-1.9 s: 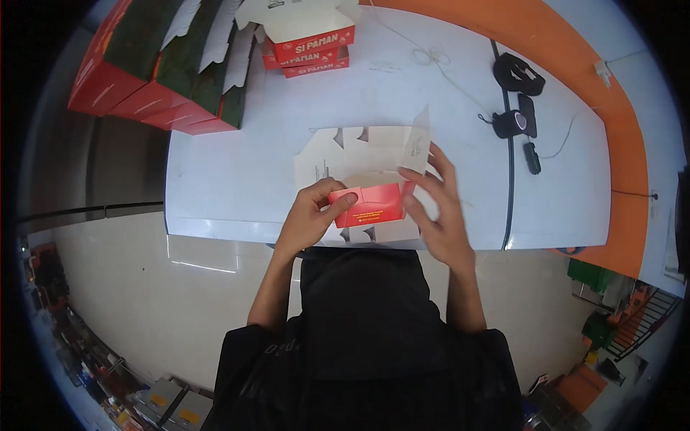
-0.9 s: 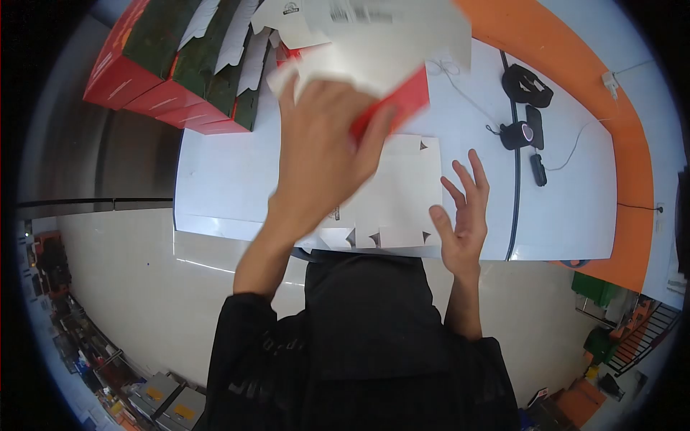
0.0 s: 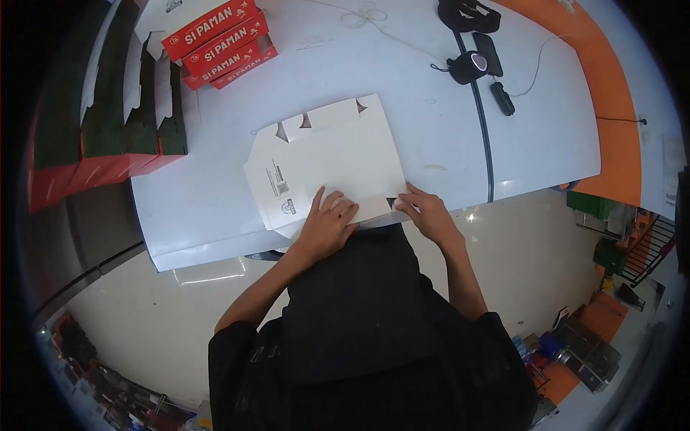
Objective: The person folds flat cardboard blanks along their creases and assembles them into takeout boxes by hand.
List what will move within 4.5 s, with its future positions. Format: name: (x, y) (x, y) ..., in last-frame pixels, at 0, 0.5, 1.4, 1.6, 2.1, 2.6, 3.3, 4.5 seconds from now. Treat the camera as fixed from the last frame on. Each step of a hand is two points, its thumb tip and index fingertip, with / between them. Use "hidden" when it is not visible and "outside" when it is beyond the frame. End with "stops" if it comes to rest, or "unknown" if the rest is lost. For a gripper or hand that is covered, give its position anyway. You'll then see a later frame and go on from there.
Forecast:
red and white takeout box: (332, 162) (335, 161) (319, 168) (296, 171) (312, 171) (363, 152) (325, 156) (326, 177)
left hand: (354, 227)/(357, 206) (339, 193)/(344, 191) (344, 272)/(347, 262) (288, 234)/(279, 211) (296, 187)/(288, 175) (363, 254)/(336, 224) (315, 207)/(309, 183) (310, 205)/(310, 197)
right hand: (401, 209)/(402, 192) (400, 185)/(409, 168) (375, 177)/(372, 172) (364, 191)/(364, 184) (346, 206)/(343, 197) (347, 210)/(343, 194) (345, 215)/(322, 191) (342, 208)/(320, 169)

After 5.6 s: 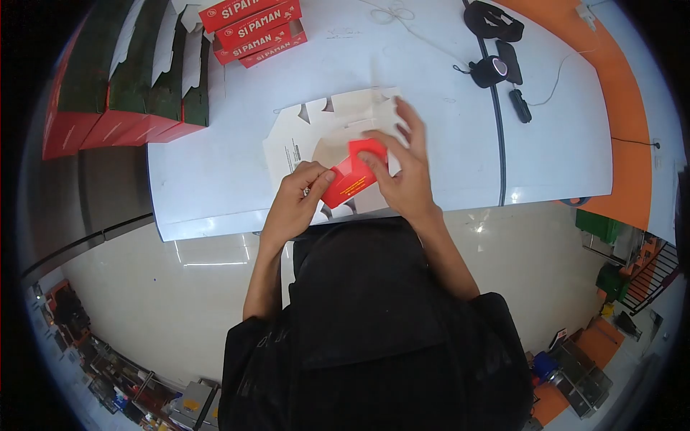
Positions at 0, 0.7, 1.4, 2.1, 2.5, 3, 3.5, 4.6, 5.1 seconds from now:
red and white takeout box: (350, 154) (356, 56) (377, 47) stops
red and white takeout box: (304, 138) (304, 138) (346, 149) (340, 155) (319, 156) (322, 157) (324, 145) (329, 135) (352, 139)
left hand: (331, 174)/(332, 183) (339, 167)/(308, 117) (346, 210)/(350, 172) (327, 253)/(332, 239) (303, 197)/(285, 171) (306, 175)/(297, 161) (305, 171)/(308, 158) (314, 163)/(310, 153) (322, 188)/(297, 152)
right hand: (364, 156)/(368, 136) (399, 100)/(406, 56) (387, 207)/(377, 177) (389, 189)/(387, 186) (375, 166)/(373, 163) (337, 176)/(335, 169) (321, 177)/(320, 156) (337, 178)/(326, 163) (355, 150)/(343, 107)

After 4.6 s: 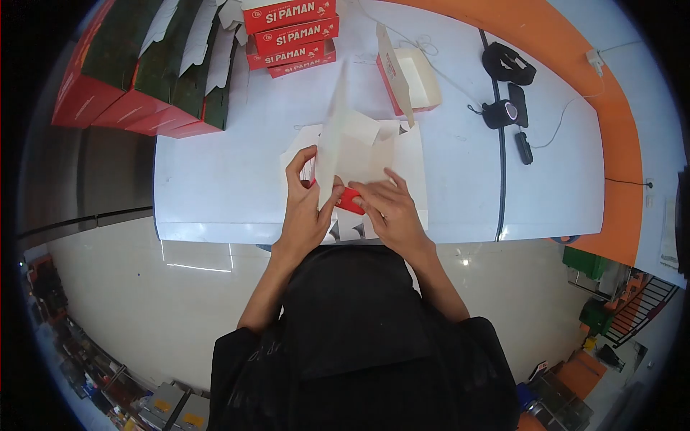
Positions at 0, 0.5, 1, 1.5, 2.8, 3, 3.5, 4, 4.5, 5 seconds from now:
red and white takeout box: (410, 80) (410, 80) (410, 80) (410, 80) (410, 80) (410, 80) (410, 80) (410, 80) (412, 72) (394, 70)
red and white takeout box: (356, 162) (395, 174) (347, 161) (348, 173) (334, 176) (330, 176) (334, 174) (485, 107) (479, 177) (459, 173)
left hand: (343, 187)/(341, 177) (347, 212)/(329, 175) (301, 191)/(309, 178) (324, 194)/(313, 185) (320, 201)/(317, 204) (322, 205)/(324, 199) (329, 202)/(331, 196) (332, 215)/(318, 173) (429, 107)/(386, 68) (367, 34)/(364, 10)
right hand: (361, 204)/(353, 189) (405, 187)/(392, 143) (354, 212)/(345, 196) (356, 205)/(350, 197) (350, 179)/(352, 158) (344, 195)/(338, 176) (339, 221)/(329, 192) (478, 170)/(518, 145) (528, 192)/(516, 172) (495, 189)/(506, 166)

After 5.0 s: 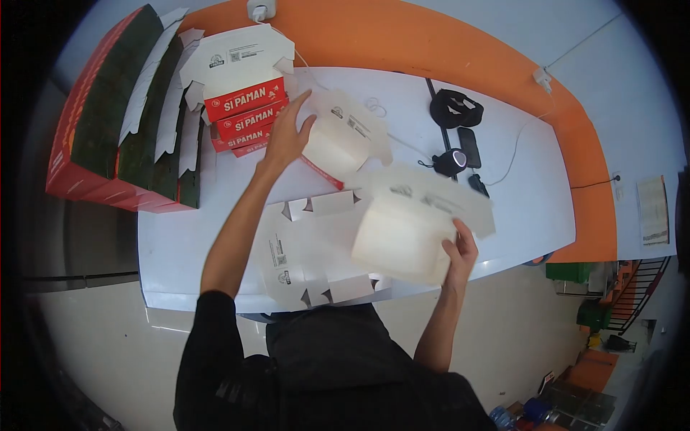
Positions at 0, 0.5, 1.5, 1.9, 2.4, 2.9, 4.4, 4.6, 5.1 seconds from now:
red and white takeout box: (339, 149) (323, 176) (323, 176) (317, 152) (321, 137) stops
red and white takeout box: (408, 235) (328, 144) (349, 113) (334, 125) (328, 110) stops
red and white takeout box: (323, 248) (323, 248) (323, 248) (323, 248) (323, 248) (324, 244) (323, 245) (317, 243) (304, 242)
left hand: (312, 117)/(308, 93) (264, 222)/(267, 213) (270, 267)/(274, 262) (267, 265)/(272, 260) (324, 303)/(325, 271) (339, 300)/(346, 284) (327, 264)/(330, 263) (330, 267)/(333, 263) (298, 307)/(301, 298)
right hand: (443, 243)/(452, 219) (356, 161)/(362, 151) (343, 145)/(351, 140) (329, 161)/(332, 153) (340, 176)/(353, 150) (378, 295)/(390, 264) (356, 265)/(360, 250) (347, 271)/(342, 257) (353, 271)/(349, 261)

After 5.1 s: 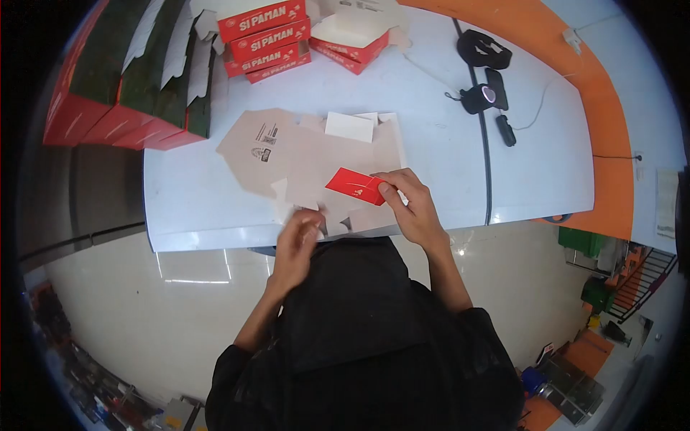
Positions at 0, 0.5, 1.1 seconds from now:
red and white takeout box: (323, 162) (324, 165) (363, 162)
left hand: (316, 231)/(320, 220) (310, 176)/(305, 162) (363, 259)/(332, 232)
right hand: (381, 188)/(377, 177) (354, 198)/(349, 185) (357, 206)/(355, 185)

